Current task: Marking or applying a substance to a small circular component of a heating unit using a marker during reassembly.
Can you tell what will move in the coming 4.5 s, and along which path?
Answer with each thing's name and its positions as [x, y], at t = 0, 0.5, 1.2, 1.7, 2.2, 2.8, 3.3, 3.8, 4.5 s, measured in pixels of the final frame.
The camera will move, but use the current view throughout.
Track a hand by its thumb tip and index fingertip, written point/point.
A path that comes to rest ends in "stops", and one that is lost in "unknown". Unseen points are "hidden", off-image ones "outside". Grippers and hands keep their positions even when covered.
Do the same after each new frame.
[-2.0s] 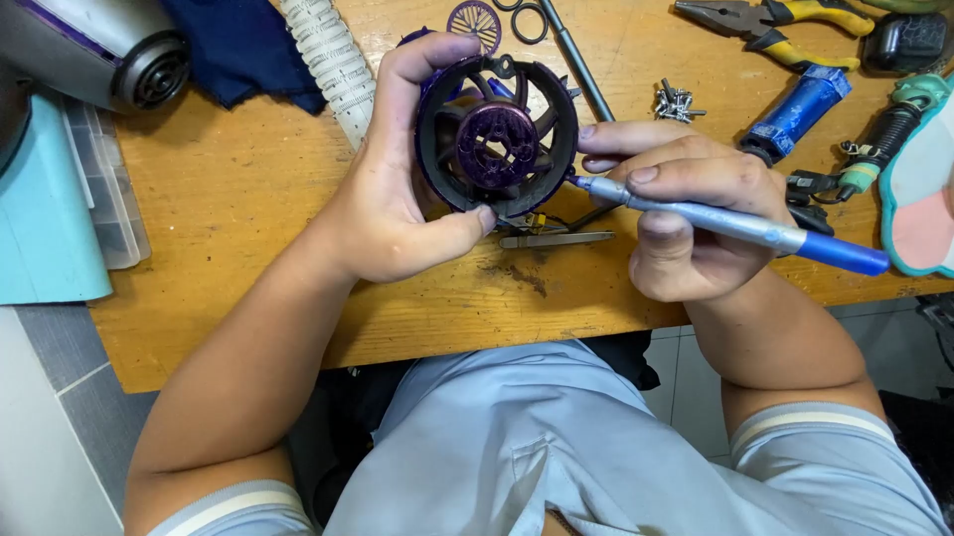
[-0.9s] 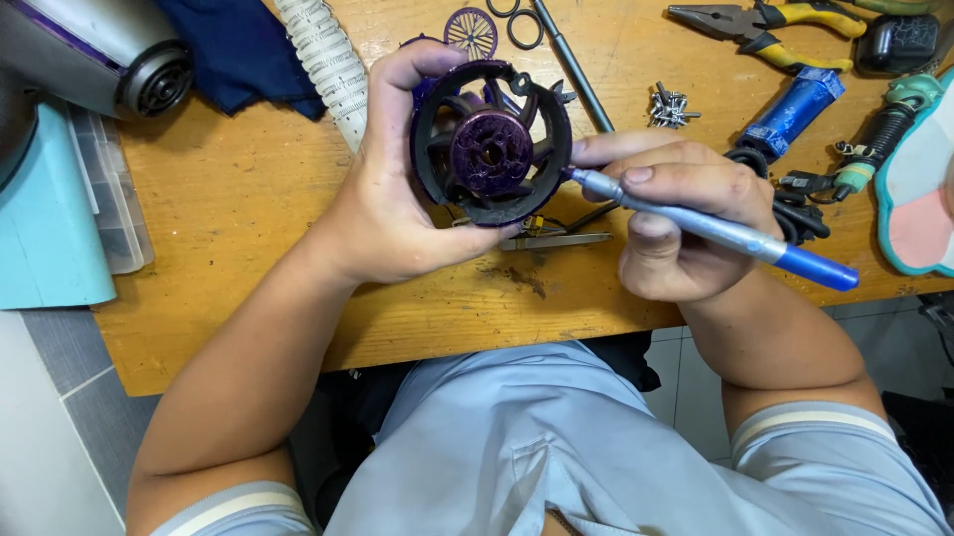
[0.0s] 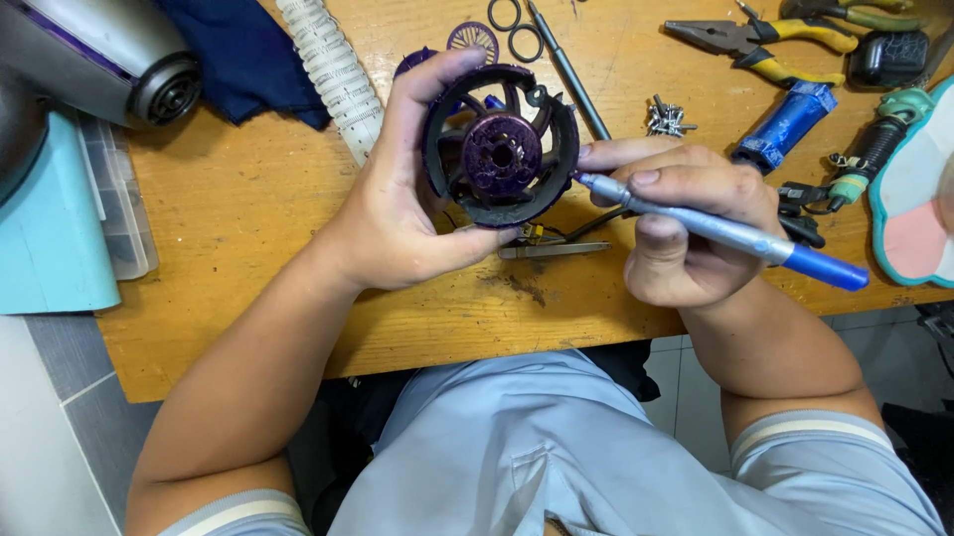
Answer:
black and purple round motor housing: [501, 149] [487, 153] [495, 158] [491, 157] [494, 156] [493, 167] [491, 176] stops
silver and blue marker: [721, 228] [717, 231] [704, 244] [703, 247] [726, 225] [719, 236] [732, 240] [725, 249] [716, 237]
left hand: [516, 224]/[469, 55] [516, 231]/[461, 67] [518, 234]/[471, 71] [517, 232]/[473, 68] [515, 231]/[476, 64] [508, 236]/[480, 72] [516, 256]/[469, 94] stops
right hand: [655, 213]/[640, 187] [659, 222]/[638, 196] [640, 234]/[626, 199] [640, 232]/[625, 200] [667, 219]/[644, 191] [653, 231]/[630, 200] [676, 233]/[648, 203] [668, 243]/[641, 209] [654, 228]/[635, 198]

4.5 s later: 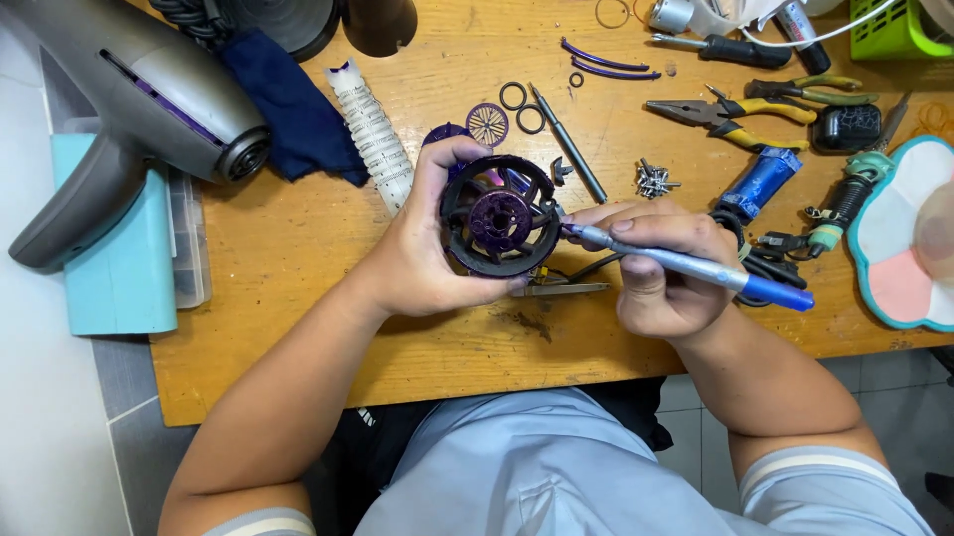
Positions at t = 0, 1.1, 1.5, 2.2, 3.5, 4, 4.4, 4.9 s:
black and purple round motor housing: [499, 216] [510, 202] [498, 197] [511, 201] [515, 206] [516, 207] [518, 211] [510, 205]
silver and blue marker: [687, 264] [696, 214] [694, 217] [658, 291] [593, 314] [597, 315] [607, 313] [636, 306]
left hand: [521, 283]/[484, 155] [540, 256]/[490, 141] [535, 251]/[467, 142] [539, 249]/[484, 157] [544, 258]/[475, 171] [551, 262]/[478, 170] [553, 262]/[485, 179] [545, 266]/[467, 164]
right hand: [636, 257]/[620, 234] [661, 203]/[656, 171] [657, 209]/[656, 176] [606, 275]/[611, 253] [550, 295]/[551, 278] [549, 301]/[549, 280] [562, 305]/[551, 282] [589, 295]/[582, 271]

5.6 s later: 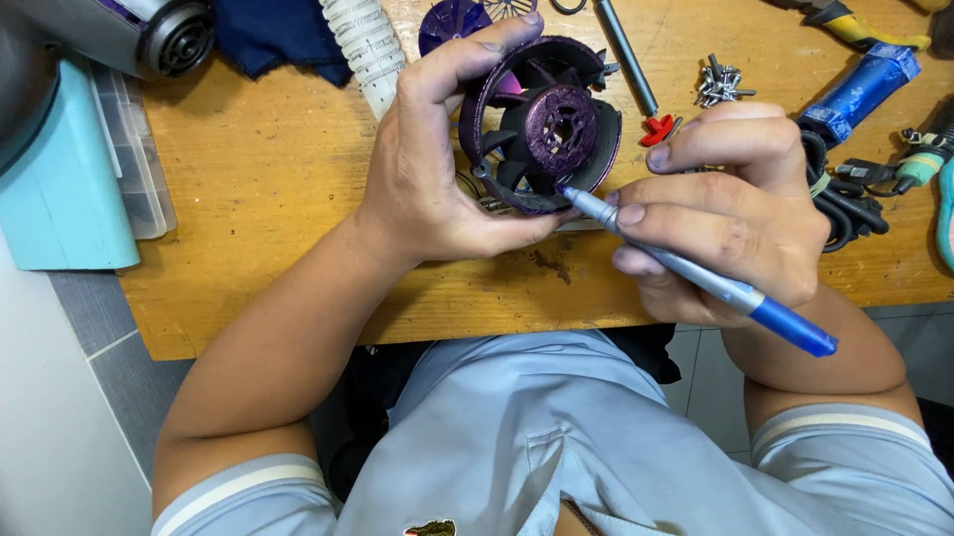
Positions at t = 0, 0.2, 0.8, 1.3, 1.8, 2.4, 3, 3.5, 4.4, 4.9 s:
black and purple round motor housing: [541, 125] [544, 131] [551, 150] [548, 129] [549, 138] [555, 145] [553, 152] [551, 147] [544, 138] [542, 133]
silver and blue marker: [698, 270] [706, 272] [713, 264] [758, 261] [733, 262] [739, 271] [719, 288] [688, 277] [719, 274] [711, 270]
left hand: [578, 208]/[488, 58] [577, 213]/[500, 61] [575, 226]/[523, 84] [544, 220]/[528, 37] [539, 223]/[533, 45] [540, 234]/[550, 47] [520, 235]/[560, 52] [524, 226]/[557, 40] [494, 215]/[553, 33] [478, 207]/[543, 41]
right hand: [634, 257]/[622, 223] [635, 258]/[622, 224] [626, 259]/[611, 228] [675, 254]/[671, 211] [647, 250]/[637, 213] [654, 262]/[647, 222] [639, 284]/[624, 244] [613, 274]/[596, 237] [640, 266]/[633, 227] [637, 260]/[627, 220]

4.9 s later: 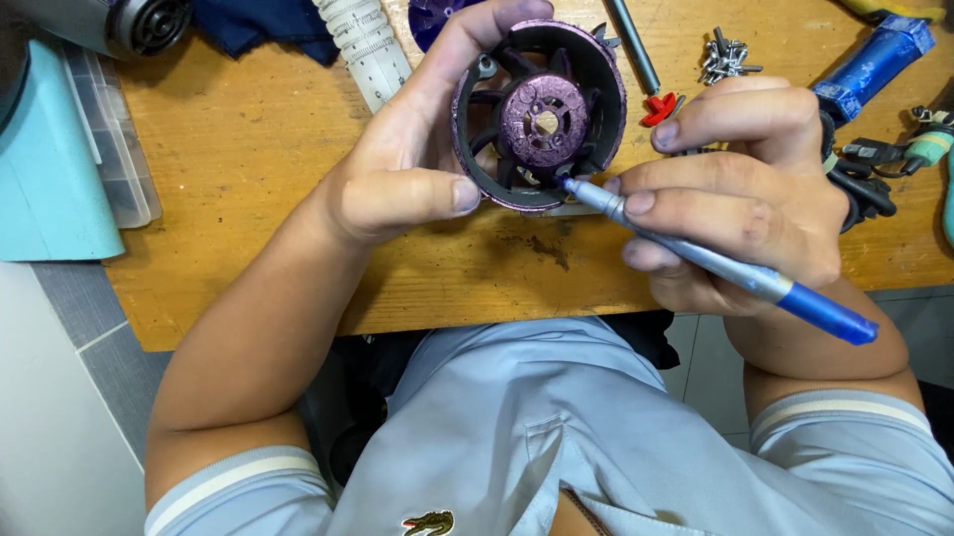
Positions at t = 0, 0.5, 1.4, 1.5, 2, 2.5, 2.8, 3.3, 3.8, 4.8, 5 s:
silver and blue marker: [718, 261] [717, 261] [715, 256] [723, 253] [744, 235] [738, 238] [731, 242] [737, 244] [734, 238] [737, 246] [719, 226]
left hand: [472, 197]/[540, 17] [469, 186]/[548, 11] [462, 186]/[558, 12] [464, 186]/[556, 13] [464, 176]/[547, 5] [459, 176]/[541, 8] [459, 176]/[540, 7] [455, 174]/[540, 1] [485, 193]/[545, 1] [484, 190]/[544, 0] [496, 195]/[542, 8]
right hand: [640, 251]/[630, 208] [634, 253]/[625, 210] [633, 255]/[616, 216] [636, 245]/[621, 208] [655, 225]/[653, 183] [658, 224]/[654, 180] [657, 226]/[649, 184] [663, 227]/[651, 183] [658, 207]/[651, 172] [663, 222]/[652, 179] [644, 191]/[640, 161]

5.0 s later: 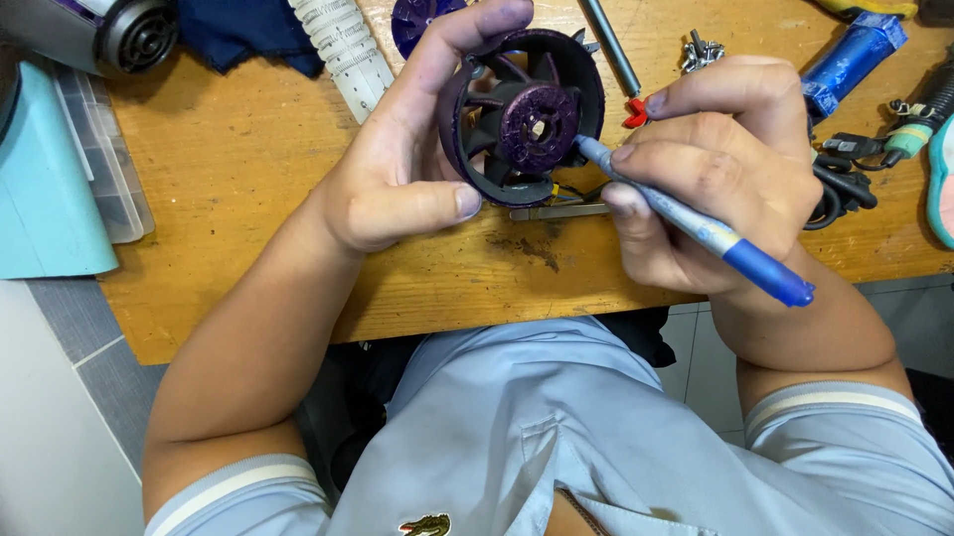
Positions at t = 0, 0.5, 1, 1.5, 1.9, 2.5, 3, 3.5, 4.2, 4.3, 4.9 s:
black and purple round motor housing: [523, 119] [521, 115] [503, 114] [511, 132] [516, 134] [512, 137] [513, 138] [511, 142] [490, 112] [484, 120] [502, 132]
silver and blue marker: [695, 222] [712, 213] [747, 203] [714, 239] [703, 245] [698, 249] [687, 252] [676, 256] [740, 208] [735, 206] [672, 245]
left hand: [477, 199]/[516, 17] [480, 198]/[513, 13] [425, 137]/[534, 26] [445, 75]/[558, 164] [457, 70]/[568, 145] [456, 68]/[558, 162] [448, 64]/[575, 133] [449, 62]/[584, 109] [407, 35]/[564, 90] [405, 34]/[568, 72] [437, 48]/[557, 124]
right hand: [620, 190]/[617, 161] [630, 183]/[624, 153] [657, 197]/[656, 157] [634, 248]/[634, 199] [622, 247]/[622, 207] [615, 253]/[613, 209] [603, 255]/[596, 216] [595, 259]/[581, 223] [675, 209]/[675, 165] [661, 207]/[656, 163] [593, 246]/[587, 200]

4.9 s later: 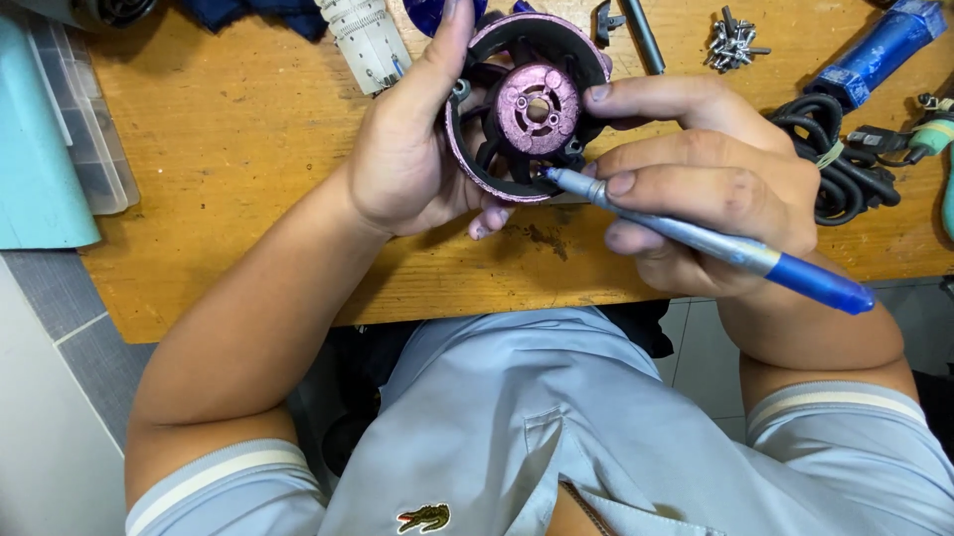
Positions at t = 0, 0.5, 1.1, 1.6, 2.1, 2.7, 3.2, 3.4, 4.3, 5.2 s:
black and purple round motor housing: [529, 107] [532, 110] [534, 112] [533, 114] [526, 102] [518, 130] [526, 134] [526, 132] [523, 129] [510, 48]
silver and blue marker: [710, 238] [713, 232] [712, 230] [704, 229] [820, 193] [801, 210] [699, 256] [700, 254] [695, 250] [781, 145]
left hand: [464, 8]/[585, 102] [468, 11]/[580, 125] [472, 17]/[587, 107] [472, 15]/[580, 109] [469, 25]/[586, 112] [480, 16]/[601, 127] [487, 17]/[563, 140] [486, 14]/[565, 143] [477, 11]/[557, 161] outside/[529, 44]
right hand: [622, 236]/[618, 186] [624, 234]/[621, 190] [621, 233]/[611, 190] [608, 233]/[598, 194] [758, 204]/[727, 152] [722, 212]/[727, 163] [609, 248]/[607, 210] [611, 250]/[604, 217] [604, 250]/[600, 213] [695, 126]/[687, 85]

